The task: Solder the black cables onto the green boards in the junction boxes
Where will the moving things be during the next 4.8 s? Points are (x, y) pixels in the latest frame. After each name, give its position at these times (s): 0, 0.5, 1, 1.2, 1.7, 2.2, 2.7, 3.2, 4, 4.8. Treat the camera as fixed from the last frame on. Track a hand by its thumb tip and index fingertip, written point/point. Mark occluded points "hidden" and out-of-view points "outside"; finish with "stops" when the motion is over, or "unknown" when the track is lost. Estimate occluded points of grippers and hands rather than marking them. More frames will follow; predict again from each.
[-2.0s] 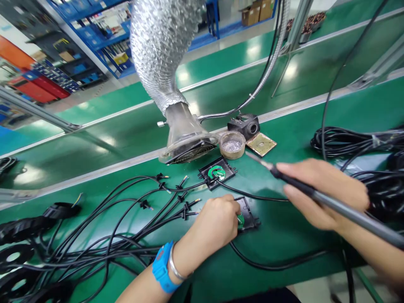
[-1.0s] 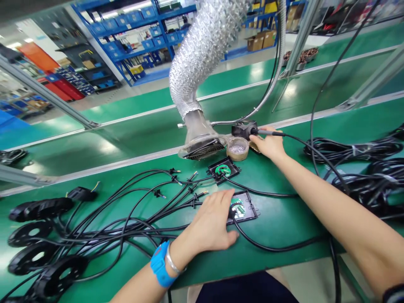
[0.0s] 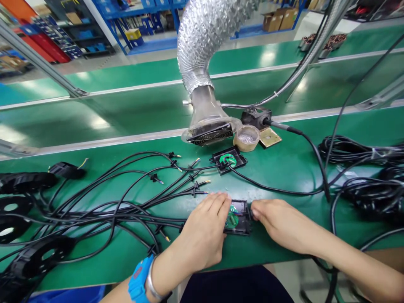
black junction box with green board and cables: (229, 160) (229, 160) (229, 160) (226, 161) (227, 189) (227, 187) (228, 187) (226, 186) (225, 187) (225, 183)
left hand: (219, 234)/(233, 200) (222, 241)/(241, 213) (237, 247)/(241, 216) (228, 190)/(225, 170) (228, 204)/(228, 172) (228, 202)/(227, 170) (228, 202)/(236, 178) (232, 203)/(242, 186) (218, 193)/(218, 187) (206, 180)/(210, 180)
right hand: (256, 211)/(264, 224) (260, 222)/(252, 222) (247, 189)/(249, 191) (236, 171)/(235, 167) (253, 184)/(252, 189) (251, 187)/(249, 193) (256, 191)/(250, 194) (249, 189)/(245, 191) (224, 186)/(220, 184) (216, 188)/(218, 186)

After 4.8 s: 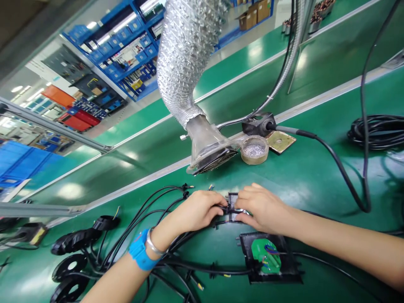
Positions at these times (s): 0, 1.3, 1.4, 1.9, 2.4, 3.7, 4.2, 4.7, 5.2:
black junction box with green board and cables: (245, 207) (251, 210) (252, 211) (251, 209) (254, 208) (258, 206) stops
left hand: (224, 209)/(228, 207) (232, 211)/(232, 215) (235, 212)/(232, 218) (236, 213)/(233, 216) (235, 213)/(231, 220) (254, 288)/(255, 263) (267, 274)/(252, 264) (248, 271)/(254, 261) (236, 258)/(243, 262)
right hand: (237, 214)/(239, 211) (243, 214)/(244, 209) (245, 216)/(244, 208) (257, 213)/(246, 210) (236, 228)/(243, 219) (267, 277)/(258, 268) (259, 259)/(260, 266) (256, 260)/(257, 262) (252, 254)/(249, 256)

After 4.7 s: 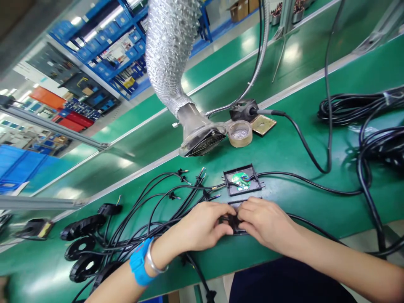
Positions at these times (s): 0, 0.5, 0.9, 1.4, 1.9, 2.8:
left hand: (232, 227)/(237, 220) (224, 221)/(229, 222) (222, 224)/(230, 219) (226, 219)/(230, 220) (229, 219)/(230, 224) (227, 219)/(230, 217)
right hand: (240, 221)/(241, 223) (236, 216)/(234, 219) (238, 217)/(237, 222) (236, 221)/(232, 213) (234, 226)/(231, 217) (243, 237)/(238, 214)

